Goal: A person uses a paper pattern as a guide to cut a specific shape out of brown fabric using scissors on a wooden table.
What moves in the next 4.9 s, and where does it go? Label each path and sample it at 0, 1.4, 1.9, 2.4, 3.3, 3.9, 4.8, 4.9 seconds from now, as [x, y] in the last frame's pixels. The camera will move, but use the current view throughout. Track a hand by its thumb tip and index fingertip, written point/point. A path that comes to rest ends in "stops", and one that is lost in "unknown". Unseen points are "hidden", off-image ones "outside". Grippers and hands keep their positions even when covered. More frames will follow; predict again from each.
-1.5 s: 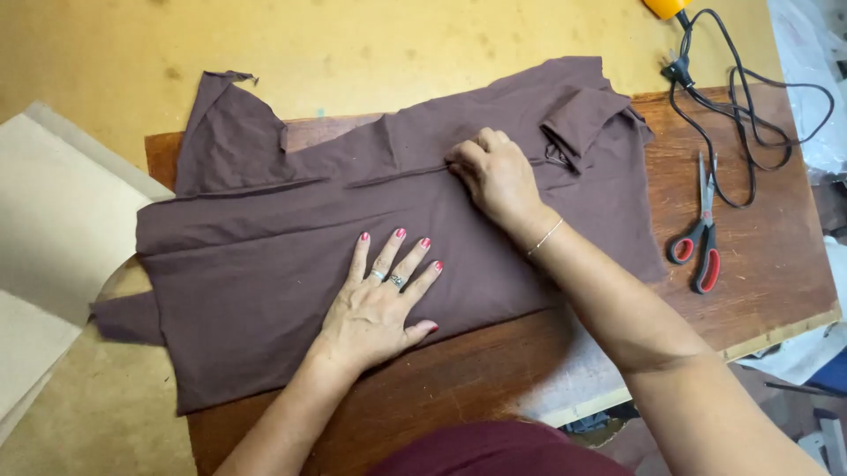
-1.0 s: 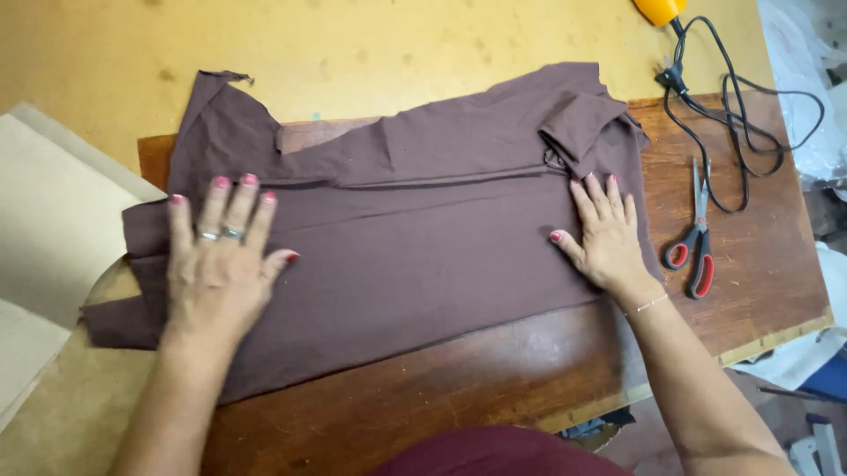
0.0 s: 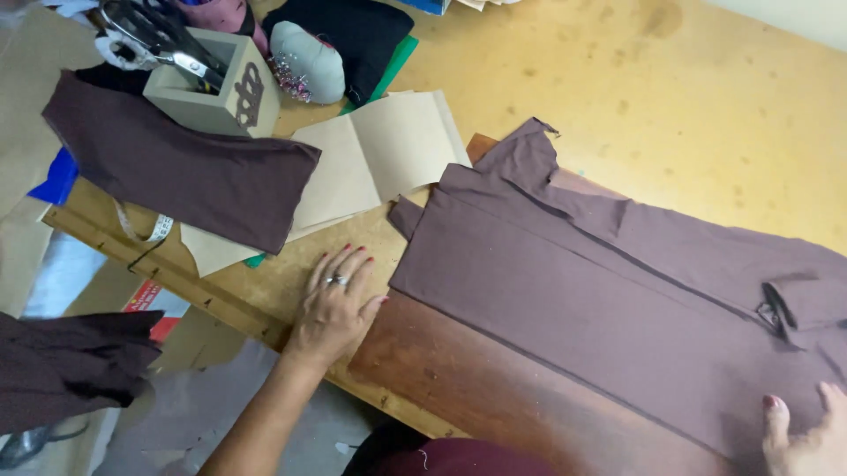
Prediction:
cream paper pattern piece: [347, 165] [300, 176] [232, 158] [460, 282] [541, 289] [539, 289] [532, 297] [533, 294]
left hand: [382, 296]/[374, 261] [192, 261]/[198, 258] [3, 145]/[68, 135] [301, 346]/[321, 357] [433, 278]/[443, 280] [428, 282]/[433, 288] [518, 332]/[536, 286] [518, 334]/[533, 281]
right hand: [774, 398]/[826, 386] [284, 248]/[280, 233] [330, 162]/[351, 110] [762, 373]/[750, 387] [707, 409]/[680, 381] [680, 400]/[712, 394] [677, 410]/[709, 400] [674, 408]/[709, 399]

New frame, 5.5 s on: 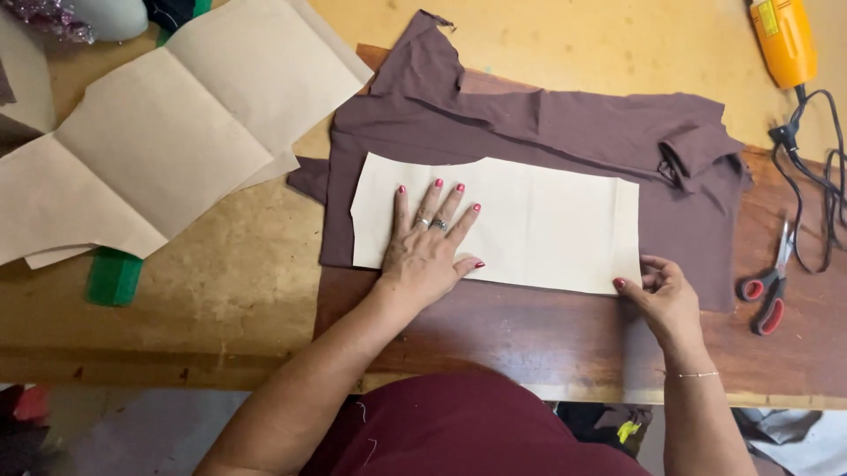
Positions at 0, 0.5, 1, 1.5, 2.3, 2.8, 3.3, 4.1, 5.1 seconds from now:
cream paper pattern piece: [503, 222] [509, 223] [530, 195] [503, 194] [454, 231] [488, 224] [446, 217] [453, 224] [489, 198]
tan paper pattern sheets: [165, 139] [165, 139] [149, 128] [165, 108] [141, 72] hidden hidden hidden hidden
left hand: [482, 262]/[477, 204] [471, 245]/[465, 246] [487, 257]/[486, 233] [471, 240]/[470, 221] [486, 261]/[478, 203] [482, 258]/[476, 205] [488, 252]/[484, 197] [494, 264]/[485, 202] [488, 240]/[458, 195]
right hand: [619, 282]/[642, 262] [346, 216]/[342, 200] [161, 109]/[103, 70] [173, 180]/[182, 169] [192, 57]/[183, 52] unknown

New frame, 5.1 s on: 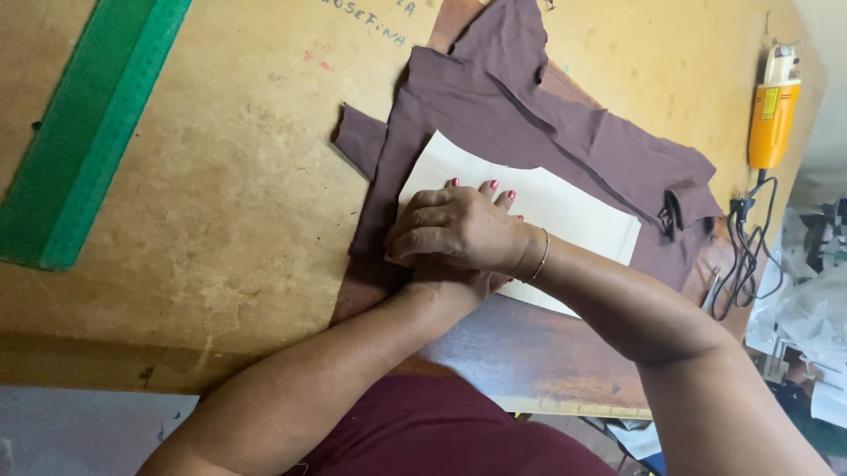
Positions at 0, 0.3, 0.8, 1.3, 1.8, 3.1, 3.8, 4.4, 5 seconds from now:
cream paper pattern piece: [529, 218] [532, 220] [522, 258] [526, 248] [519, 245] [519, 237] [542, 235] [526, 240] [530, 238]
pink tailor's chalk: hidden hidden hidden [401, 182] [402, 179] [558, 205] hidden hidden hidden
left hand: [512, 259]/[499, 206] [512, 250]/[485, 230] [497, 271]/[499, 236] [511, 274]/[503, 233] [501, 281]/[484, 267] [469, 256]/[479, 192] [477, 257]/[469, 196] [474, 255]/[472, 182] [469, 255]/[470, 183]
right hand: [411, 212]/[459, 183] [402, 249]/[386, 245] [405, 217]/[387, 212] [426, 195]/[401, 188] [427, 192]/[407, 185] [546, 208]/[551, 198] [451, 147]/[451, 139] [531, 173]/[523, 171] [519, 162]/[519, 156]

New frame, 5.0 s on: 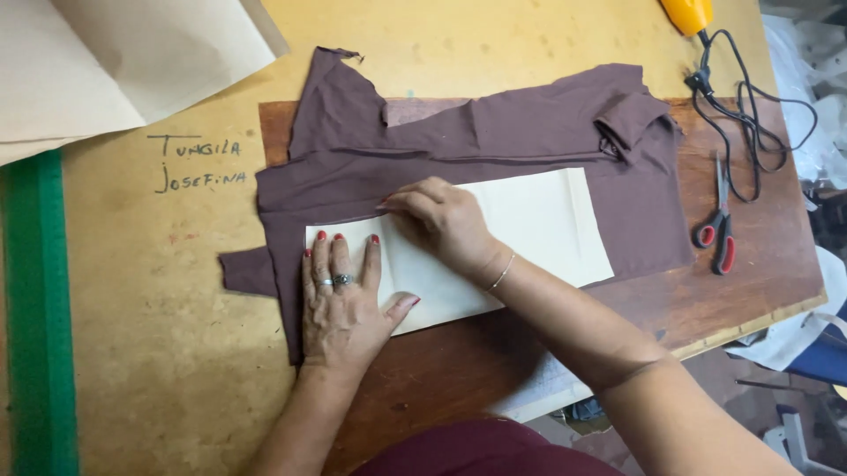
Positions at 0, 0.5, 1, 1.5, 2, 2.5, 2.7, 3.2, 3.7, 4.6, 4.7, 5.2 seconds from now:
cream paper pattern piece: [457, 254] [466, 247] [452, 253] [453, 252] [444, 243] [437, 251] [445, 253] [435, 259] [423, 252] [435, 257] [435, 257] [426, 255]
left hand: [413, 297]/[372, 240] [415, 296]/[374, 247] [412, 296]/[371, 239] [411, 298]/[370, 240] [403, 293]/[363, 239] [494, 272]/[474, 216] [497, 274]/[474, 217] [494, 277]/[466, 229] [492, 273]/[467, 217] [492, 275]/[467, 222] [492, 276]/[466, 225] [492, 274]/[467, 217]
right hand: [393, 205]/[387, 202] [352, 223]/[346, 222] [420, 200]/[412, 201] [446, 175]/[438, 178] [520, 263]/[515, 262] [525, 261]/[522, 261] [522, 235]/[524, 230] [449, 182]/[445, 184] [539, 170]/[531, 173] [466, 192]/[463, 187] [454, 186]/[453, 182] [549, 179]/[543, 181]

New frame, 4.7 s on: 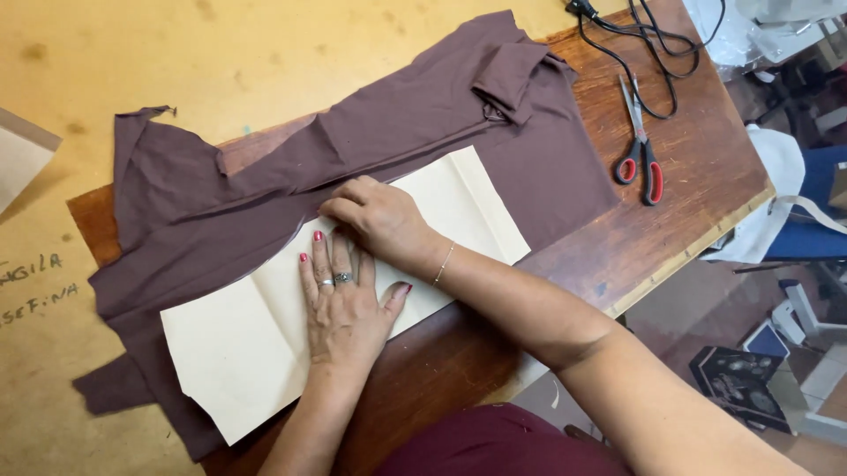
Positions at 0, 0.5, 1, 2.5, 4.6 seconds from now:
cream paper pattern piece: [341, 291] [329, 294] [365, 249] [339, 273] outside
left hand: [409, 290]/[365, 247] [407, 289]/[363, 239] [406, 277]/[369, 233] [508, 249]/[482, 170] unknown
right hand: [332, 214]/[329, 210] [439, 171]/[434, 173] [480, 259]/[478, 251] [507, 201]/[503, 194] outside

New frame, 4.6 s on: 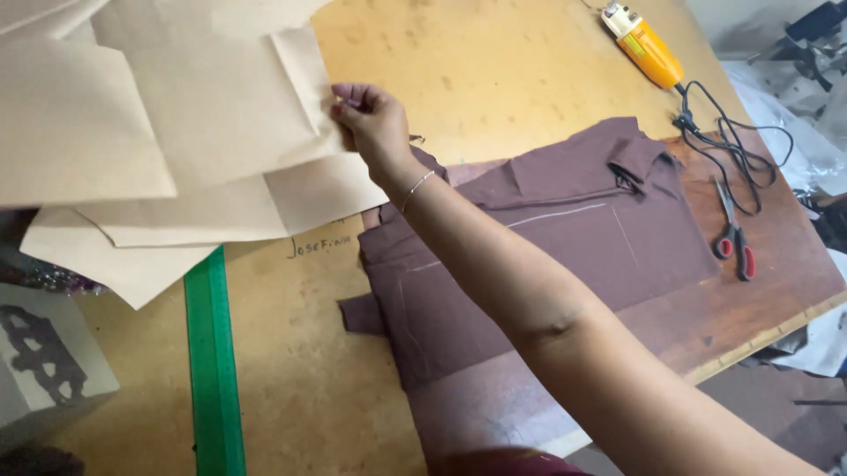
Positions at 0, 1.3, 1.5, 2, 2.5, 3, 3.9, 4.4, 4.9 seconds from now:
red and black scissors: [732, 233] [723, 219] [717, 220] [723, 234] [713, 365] [676, 326] [663, 298] [658, 273] [643, 245]
large folded brown fabric: [543, 251] [543, 251] [543, 251] [543, 251] [552, 227] [562, 220] [561, 215] [559, 213] [555, 210]
right hand: [332, 105]/[335, 90] [728, 254]/[736, 243] [716, 244]/[728, 240] [723, 267]/[736, 248] [720, 393]/[705, 395] [677, 350]/[674, 355] [662, 318]/[670, 329] [656, 285]/[661, 301] [641, 252]/[644, 271]

